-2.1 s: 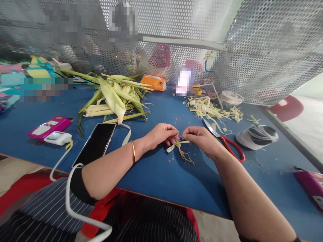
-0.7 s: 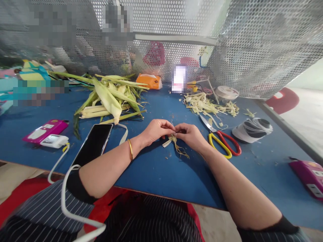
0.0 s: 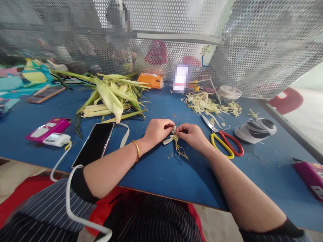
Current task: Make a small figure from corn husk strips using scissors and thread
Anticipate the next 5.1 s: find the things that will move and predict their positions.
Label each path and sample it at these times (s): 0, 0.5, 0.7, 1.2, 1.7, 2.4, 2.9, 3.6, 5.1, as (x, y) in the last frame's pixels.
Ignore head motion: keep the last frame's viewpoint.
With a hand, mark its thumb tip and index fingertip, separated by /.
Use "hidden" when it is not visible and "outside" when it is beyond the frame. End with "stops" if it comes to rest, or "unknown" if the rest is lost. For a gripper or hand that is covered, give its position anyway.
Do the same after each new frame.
left hand: (172, 128)/(176, 128) (175, 128)/(177, 129) (175, 128)/(176, 129) (174, 124)/(173, 128) (166, 126)/(166, 130) (173, 125)/(172, 130) (171, 129)/(171, 132) (174, 132)/(173, 136) (175, 131)/(173, 130)
right hand: (176, 133)/(176, 135) (176, 130)/(176, 128) (176, 130)/(177, 131) (183, 133)/(183, 135) (184, 130)/(186, 133) (175, 128)/(179, 132) (176, 130)/(180, 134) (177, 127)/(178, 132) (175, 132)/(176, 137)

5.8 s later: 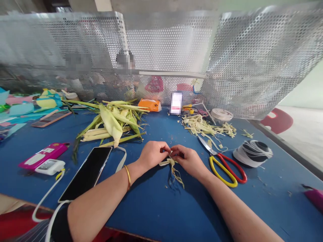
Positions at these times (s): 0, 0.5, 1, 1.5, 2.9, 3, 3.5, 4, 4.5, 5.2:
small corn husk figure: (172, 163) (170, 164) (170, 162) (168, 160) (168, 164) (170, 160) (172, 153) (171, 155) (165, 150) (160, 147)
left hand: (167, 153)/(170, 154) (166, 150)/(168, 153) (169, 151)/(169, 153) (164, 151)/(162, 153) (174, 149)/(170, 149) (174, 147)/(170, 143) (180, 153)/(178, 153) (177, 149)/(175, 153) (170, 148)/(169, 151) (164, 144)/(164, 147)
right hand: (174, 157)/(169, 152) (175, 155)/(169, 150) (176, 153)/(177, 156) (179, 158)/(182, 161) (170, 154)/(172, 157) (172, 150)/(176, 156) (178, 144)/(179, 148) (180, 142)/(181, 146) (193, 144)/(193, 144) (227, 169)/(222, 156)

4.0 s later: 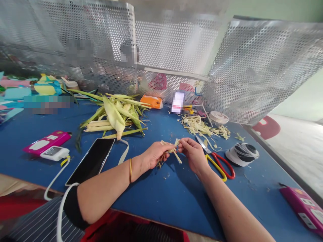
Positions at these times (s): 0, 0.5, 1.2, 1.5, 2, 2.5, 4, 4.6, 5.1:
small corn husk figure: (172, 150) (166, 146) (162, 142) (162, 140) (161, 133) (160, 130) (162, 134) (163, 126) (162, 124)
red and yellow handled scissors: (212, 158) (212, 158) (209, 156) (209, 154) (195, 138) (185, 147) (183, 147) (184, 140) (181, 144)
left hand: (178, 146)/(175, 149) (171, 144)/(170, 147) (165, 140)/(165, 143) (166, 138)/(165, 141) (166, 129)/(164, 133) (163, 126)/(163, 130) (167, 131)/(167, 135) (165, 126)/(164, 125) (164, 123)/(162, 121)
right hand: (181, 139)/(181, 143) (191, 142)/(192, 142) (219, 166)/(216, 155) (216, 162)/(215, 149) (196, 132)/(187, 133) (185, 148)/(179, 150) (175, 151)/(180, 154) (180, 145)/(179, 139) (177, 147)/(175, 145)

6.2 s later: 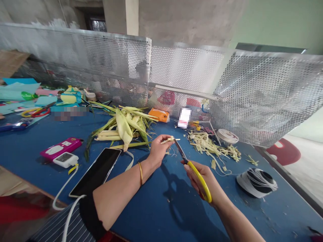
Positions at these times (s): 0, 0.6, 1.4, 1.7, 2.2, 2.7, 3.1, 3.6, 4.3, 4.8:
right hand: (183, 164)/(180, 165) (192, 166)/(179, 164) (194, 161)/(180, 165) (194, 160)/(181, 166) (188, 161)/(179, 167) (187, 161)/(178, 167) (202, 158)/(181, 163) (203, 159)/(184, 164) (195, 162)/(182, 169) (194, 161)/(183, 166)

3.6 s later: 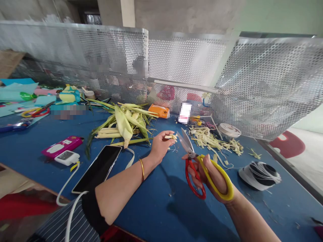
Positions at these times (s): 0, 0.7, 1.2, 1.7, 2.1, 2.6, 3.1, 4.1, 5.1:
small corn husk figure: (173, 138) (173, 140) (174, 141) (172, 142) (175, 141) (180, 147) (180, 144) (188, 151) (182, 149)
red and yellow handled scissors: (196, 160) (194, 164) (196, 162) (196, 161) (190, 163) (193, 168) stops
left hand: (175, 140)/(174, 133) (173, 140)/(173, 139) (174, 142)/(173, 138) (176, 139)/(174, 139) (178, 139)/(175, 137) (183, 146)/(181, 143) (183, 144)/(180, 140) (192, 153)/(188, 155) (191, 150)/(187, 151)
right hand: (204, 154)/(185, 159) (196, 157)/(182, 164) (195, 155)/(184, 161) (197, 165)/(199, 162) (189, 160)/(189, 156) (180, 167)/(174, 166) (187, 154)/(185, 154) (190, 154)/(191, 159) (188, 157)/(189, 158)

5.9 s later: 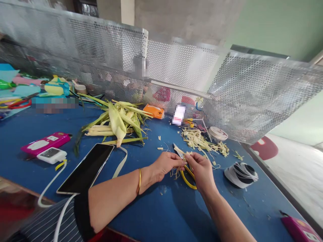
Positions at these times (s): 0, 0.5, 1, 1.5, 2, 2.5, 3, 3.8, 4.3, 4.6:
small corn husk figure: (185, 159) (180, 151) (178, 154) (180, 156) (180, 157) (181, 156) (178, 153) (164, 137) (160, 137) (160, 138)
red and yellow handled scissors: (186, 170) (186, 170) (186, 170) (186, 170) (186, 170) (186, 170) (186, 170) (192, 157) (188, 159) (183, 163)
left hand: (192, 163)/(184, 166) (186, 153)/(183, 154) (182, 151)/(180, 152) (183, 152)/(182, 153) (184, 153)/(183, 155) (185, 153)/(183, 155) (181, 151)/(180, 152) (166, 136)/(163, 135) (163, 134)/(160, 134) (162, 135)/(159, 136)
right hand: (184, 153)/(185, 160) (187, 153)/(185, 154) (185, 154)/(185, 157) (187, 154)/(186, 156) (191, 155)/(189, 156) (186, 154)/(186, 156) (190, 156)/(190, 154) (186, 158)/(186, 152) (182, 163)/(183, 155) (184, 169)/(187, 159)

